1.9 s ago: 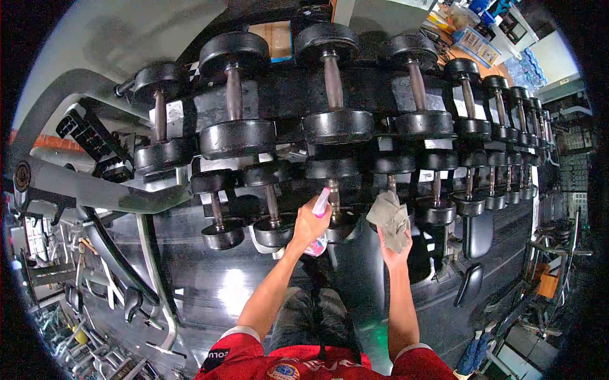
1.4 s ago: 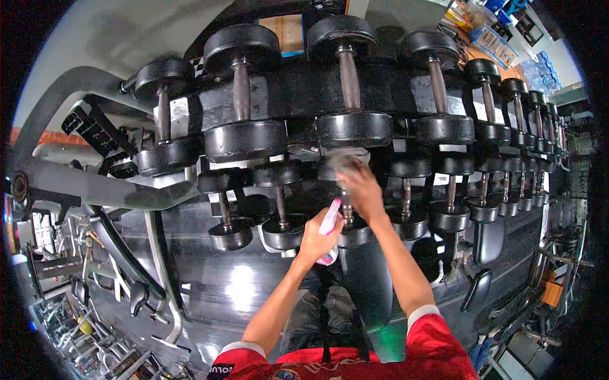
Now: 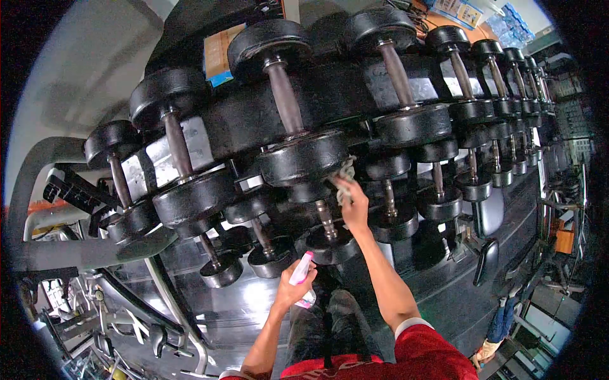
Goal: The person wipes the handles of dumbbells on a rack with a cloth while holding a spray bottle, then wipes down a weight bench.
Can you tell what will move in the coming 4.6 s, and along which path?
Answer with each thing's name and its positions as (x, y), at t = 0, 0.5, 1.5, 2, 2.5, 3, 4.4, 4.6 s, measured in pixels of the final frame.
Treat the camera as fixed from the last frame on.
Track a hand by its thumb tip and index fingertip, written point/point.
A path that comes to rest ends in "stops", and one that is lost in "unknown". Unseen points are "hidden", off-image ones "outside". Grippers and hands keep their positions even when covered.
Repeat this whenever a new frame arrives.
spray bottle with pink and white nozzle: (304, 280) (302, 284) (294, 286) (303, 299) (282, 314) (280, 315) (320, 299) (322, 294)
gray cleaning cloth: (344, 178) (348, 189) (354, 209) (344, 198) (282, 206) (293, 213) (375, 249) (375, 251)
left hand: (315, 271)/(313, 267) (313, 274)/(311, 270) (306, 277)/(303, 271) (313, 288)/(311, 283) (287, 303)/(286, 300) (288, 305)/(285, 302) (331, 292)/(324, 287) (334, 284)/(327, 280)
right hand: (344, 192)/(340, 179) (321, 169)/(321, 165) (357, 204)/(351, 197) (348, 192)/(343, 187) (311, 203)/(303, 197) (308, 205)/(304, 196) (374, 256)/(380, 242) (375, 257)/(381, 243)

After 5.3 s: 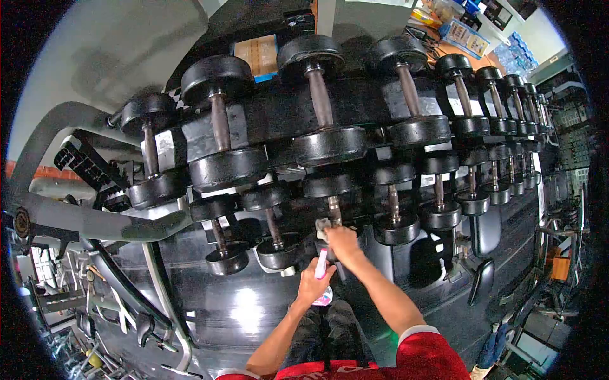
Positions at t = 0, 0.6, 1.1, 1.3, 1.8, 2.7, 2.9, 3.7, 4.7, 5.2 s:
spray bottle with pink and white nozzle: (322, 277) (308, 283) (305, 284) (305, 284) (305, 290) (310, 318) (302, 324) (287, 323) (308, 322) (309, 325)
gray cleaning cloth: (324, 229) (329, 230) (349, 225) (347, 220) (327, 232) (341, 250) (342, 246) (353, 265) (342, 254) (331, 266)
left hand: (333, 267)/(326, 266) (317, 274)/(314, 271) (315, 274)/(312, 272) (314, 275)/(311, 272) (314, 281)/(311, 278) (319, 308)/(316, 304) (310, 315)/(308, 312) (296, 313)/(295, 310) (318, 317)/(317, 313) (318, 321)/(318, 318)
right hand: (330, 232)/(329, 226) (311, 239)/(313, 235) (349, 223)/(352, 221) (349, 223)/(350, 221) (309, 234)/(306, 230) (347, 262)/(341, 253) (314, 261)/(312, 255) (364, 265)/(367, 254) (352, 251)/(347, 247) (346, 261)/(340, 256)

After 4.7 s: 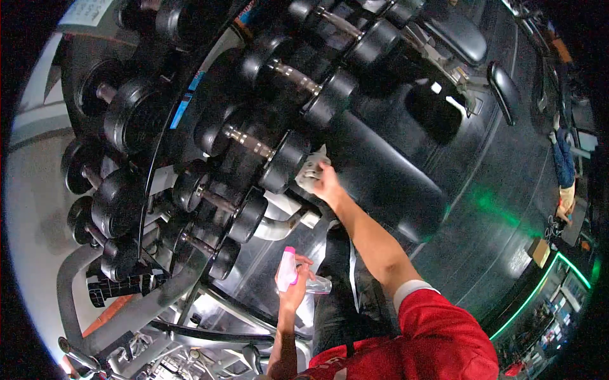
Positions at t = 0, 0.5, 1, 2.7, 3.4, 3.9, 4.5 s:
spray bottle with pink and white nozzle: (298, 276) (300, 280) (296, 303) (354, 368) (364, 265) (432, 272) (454, 307)
gray cleaning cloth: (311, 171) (303, 193) (305, 198) (448, 317) (492, 254) (546, 214) (536, 268)
left hand: (305, 264)/(304, 260) (308, 269)/(307, 265) (303, 292)/(298, 286) (367, 367)/(360, 359) (360, 240)/(351, 241) (425, 253)/(420, 254) (457, 297)/(451, 296)
right hand: (318, 160)/(309, 161) (314, 175)/(305, 176) (322, 197)/(308, 193) (469, 322)/(447, 304) (534, 239)/(507, 225) (565, 200)/(553, 191) (555, 255)/(545, 251)

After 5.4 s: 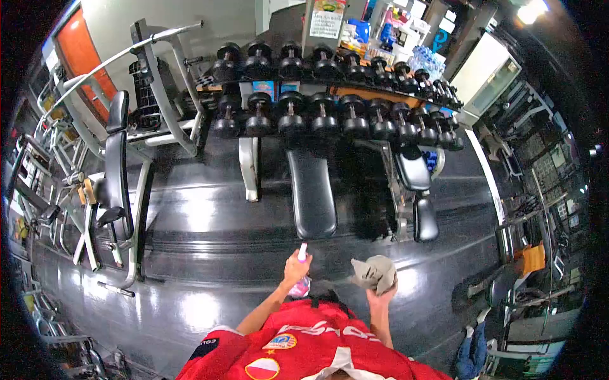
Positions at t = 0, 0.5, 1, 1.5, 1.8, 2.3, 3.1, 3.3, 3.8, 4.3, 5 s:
spray bottle with pink and white nozzle: (301, 272) (300, 238) (311, 184) (295, 177) (289, 179) (289, 176) (289, 176) (291, 178) (287, 179) (290, 177) (290, 182)
gray cleaning cloth: (374, 274) (370, 239) (361, 170) (311, 142) (307, 143) (288, 147) (283, 148) (309, 146) (327, 149) (303, 146) (287, 148)
left hand: (310, 255)/(305, 255) (309, 222)/(305, 222) (315, 176)/(313, 175) (300, 176)/(298, 176) (293, 178)/(291, 177) (295, 176)/(293, 174) (293, 175)/(292, 174) (295, 177)/(294, 176) (293, 178)/(290, 179) (295, 176)/(293, 176) (296, 181)/(293, 181)
right hand: (398, 274)/(388, 262) (387, 233)/(379, 227) (363, 165)/(362, 166) (314, 142)/(318, 141) (303, 148)/(308, 138) (295, 148)/(292, 145) (289, 149)/(284, 146) (317, 150)/(311, 145) (326, 149)/(328, 148) (300, 147)/(298, 143) (285, 151)/(283, 149)

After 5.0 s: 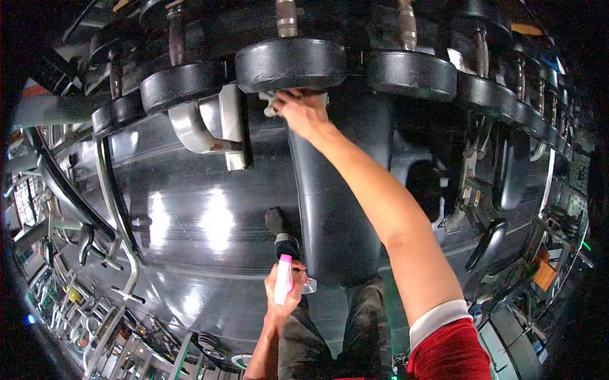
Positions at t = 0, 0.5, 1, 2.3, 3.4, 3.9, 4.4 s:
spray bottle with pink and white nozzle: (289, 281) (283, 284) (290, 288) (311, 295) (312, 309) (283, 323) (288, 330)
gray cleaning cloth: (285, 102) (296, 155) (335, 115) (385, 138) (397, 125) (380, 253) (316, 287)
left hand: (302, 272)/(297, 267) (296, 275)/(291, 269) (304, 279)/(299, 272) (325, 289)/(323, 287) (324, 301)/(320, 297) (296, 318)/(293, 315) (302, 325)/(300, 323)
right hand: (282, 115)/(276, 106) (305, 149)/(295, 149) (353, 135)/(337, 128) (384, 155)/(390, 138) (395, 120)/(392, 116) (380, 254)/(381, 246) (331, 284)/(329, 275)

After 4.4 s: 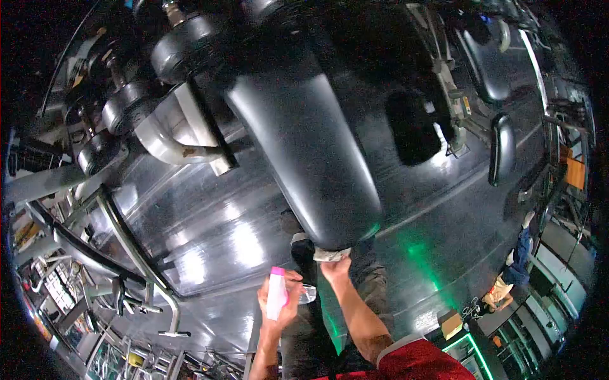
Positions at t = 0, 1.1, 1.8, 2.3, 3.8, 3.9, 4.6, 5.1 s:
spray bottle with pink and white nozzle: (284, 293) (249, 315) (285, 303) (300, 298) (299, 298) (299, 298) (305, 289) (311, 295)
gray cleaning cloth: (331, 254) (220, 101) (265, 62) (251, 98) (278, 138) (288, 138) (313, 65) (319, 86)
left hand: (299, 285)/(294, 281) (259, 305)/(252, 301) (301, 289)/(290, 283) (315, 286)/(306, 280) (311, 284)/(307, 283) (312, 285)/(306, 282) (313, 277)/(308, 275) (321, 280)/(317, 282)
right hand: (346, 246)/(340, 236) (227, 103)/(218, 95) (269, 78)/(267, 75) (274, 104)/(261, 102) (303, 140)/(286, 140) (312, 133)/(295, 135) (322, 87)/(313, 68) (334, 104)/(324, 82)

